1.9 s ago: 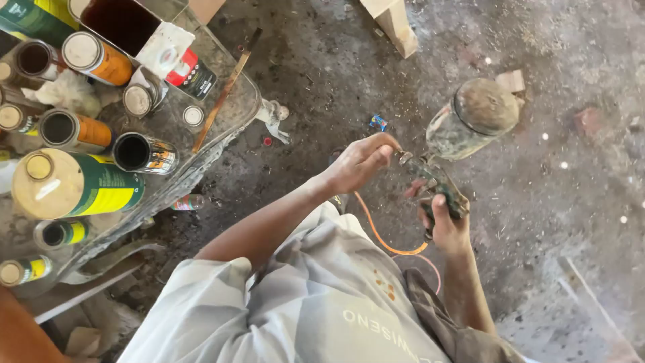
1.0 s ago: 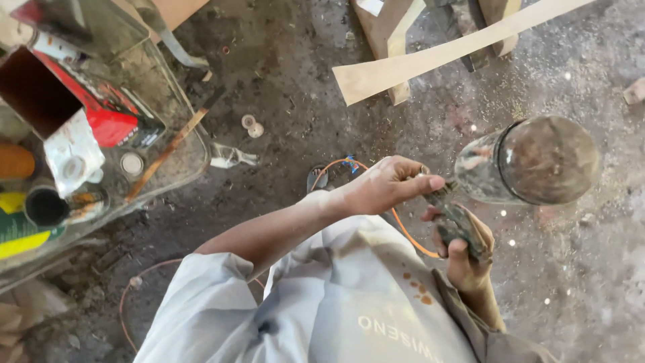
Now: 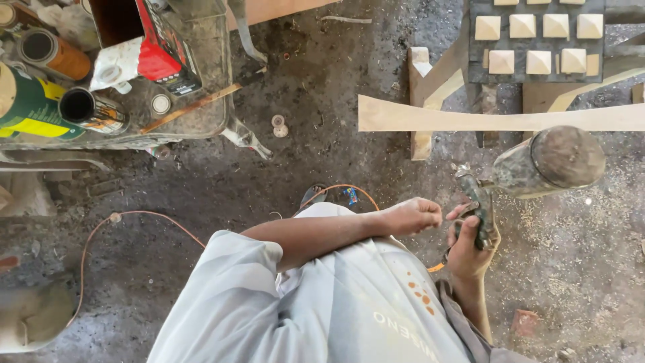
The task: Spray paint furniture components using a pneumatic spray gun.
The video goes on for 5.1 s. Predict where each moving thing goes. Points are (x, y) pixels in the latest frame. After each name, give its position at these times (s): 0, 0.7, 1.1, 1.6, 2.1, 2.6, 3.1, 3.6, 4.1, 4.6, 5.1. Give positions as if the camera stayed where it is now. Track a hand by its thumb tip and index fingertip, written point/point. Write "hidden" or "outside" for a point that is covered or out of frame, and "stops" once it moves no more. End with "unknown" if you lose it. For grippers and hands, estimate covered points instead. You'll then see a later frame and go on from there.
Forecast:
pneumatic spray gun with metal cup: (504, 182) (491, 174) (495, 183) (496, 181) (497, 173) (496, 171) (492, 171) (494, 156) (436, 164) (424, 155) (480, 169)
orange air hose: (353, 187) (343, 166) (344, 165) (342, 166) (342, 167) (338, 167) (340, 169) (398, 237) (317, 214) (321, 227) (320, 231)
left hand: (440, 220)/(436, 227) (423, 236)/(429, 237) (418, 244)/(426, 241) (421, 244)/(429, 244) (425, 240)/(432, 239) (426, 236)/(433, 238) (423, 239)/(427, 240) (386, 250)/(383, 247) (256, 201)/(253, 201) (252, 217)/(251, 218) (281, 219)/(274, 221)
right hand: (475, 216)/(462, 211) (459, 203)/(447, 193) (460, 214)/(446, 204) (461, 215)/(444, 204) (463, 210)/(446, 197) (462, 211)/(445, 201) (461, 211)/(442, 202) (471, 206)/(447, 185) (419, 196)/(411, 195) (411, 181)/(409, 186) (455, 186)/(452, 196)

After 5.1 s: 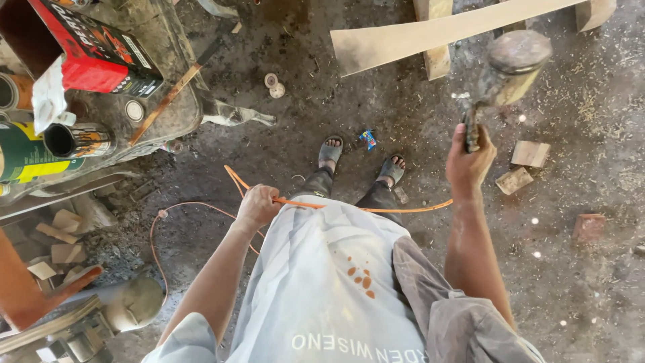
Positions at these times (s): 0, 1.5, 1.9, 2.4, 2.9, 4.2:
pneumatic spray gun with metal cup: (491, 91) (525, 71) (638, 42) outside (545, 45) (452, 71)
orange air hose: (317, 207) (390, 207) (449, 197) (481, 194) (396, 212) (347, 236)
left hand: (280, 200)/(274, 204) (328, 197)/(319, 200) (382, 201)/(370, 199) (415, 206)/(410, 196) (326, 207)/(323, 204) (277, 206)/(270, 208)
right hand: (460, 121)/(460, 132) (507, 106)/(503, 117) (609, 74)/(592, 92) outside (518, 77)/(521, 92) (436, 104)/(432, 118)

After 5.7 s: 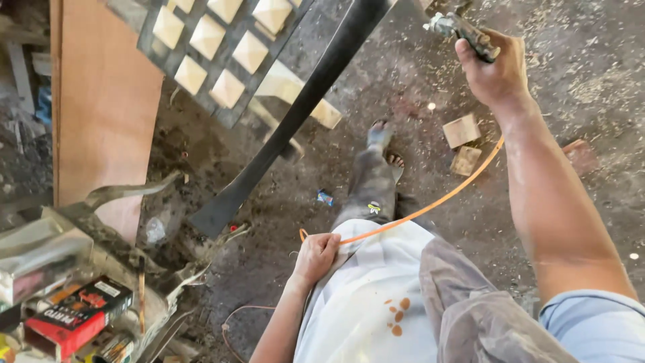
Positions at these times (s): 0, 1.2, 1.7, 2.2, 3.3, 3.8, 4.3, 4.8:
pneumatic spray gun with metal cup: (459, 28) (394, 64) outside outside outside outside outside outside
orange air hose: (403, 220) (471, 236) (495, 144) outside outside (585, 126) (643, 68) outside
left hand: (338, 235)/(333, 249) (404, 243)/(393, 253) (405, 170)/(395, 182) (495, 55)/(469, 74) (564, 61)/(542, 78) (479, 159)/(459, 177) (524, 116)/(504, 130) outside
right hand: (458, 41)/(470, 59) (416, 98)/(421, 95) outside outside outside outside outside outside

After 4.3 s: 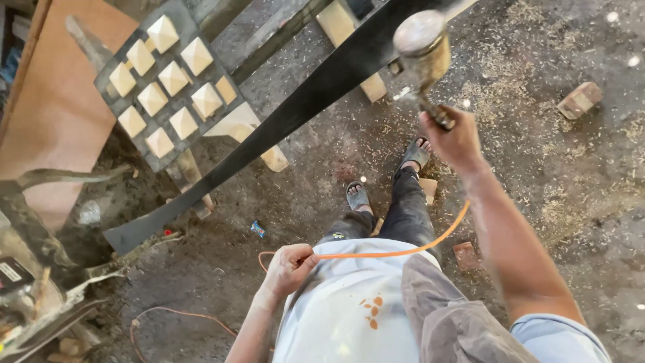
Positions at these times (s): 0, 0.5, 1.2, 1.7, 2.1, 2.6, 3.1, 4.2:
pneumatic spray gun with metal cup: (425, 76) outside outside (311, 143) (409, 96) outside outside outside
orange air hose: (388, 254) (491, 173) (448, 207) (322, 281) (364, 252) outside outside outside
left hand: (320, 259)/(308, 263) (398, 203)/(386, 205) (362, 211)/(350, 221) (287, 259)/(283, 272) (326, 227)/(319, 242) (547, 119)/(524, 138) (569, 83)/(553, 88) outside
right hand: (424, 118)/(427, 124) outside/(597, 26) (514, 39)/(514, 54) (327, 181)/(331, 178) (424, 142)/(415, 136) outside outside outside

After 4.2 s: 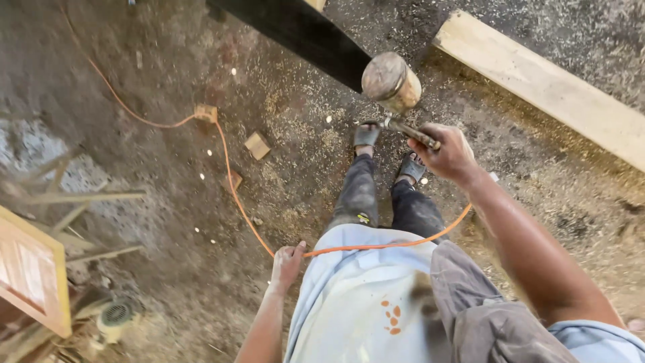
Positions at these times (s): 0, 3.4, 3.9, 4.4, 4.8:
pneumatic spray gun with metal cup: (398, 106) outside outside outside outside
orange air hose: (363, 247) outside outside outside outside
right hand: (410, 140)/(417, 143) outside outside outside outside

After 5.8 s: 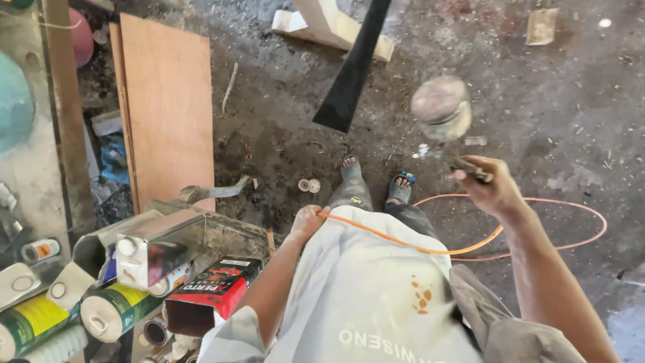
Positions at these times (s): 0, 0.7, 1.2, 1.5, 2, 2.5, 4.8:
pneumatic spray gun with metal cup: (445, 133) outside outside outside outside outside outside
orange air hose: (398, 241) (355, 163) (298, 123) (226, 77) outside outside outside
left hand: (328, 209)/(319, 214) (288, 188)/(283, 192) (205, 100)/(204, 106) (152, 48)/(149, 50) outside outside unknown
right hand: (454, 174)/(450, 173) (429, 9)/(431, 28) outside/(476, 3) outside outside outside outside

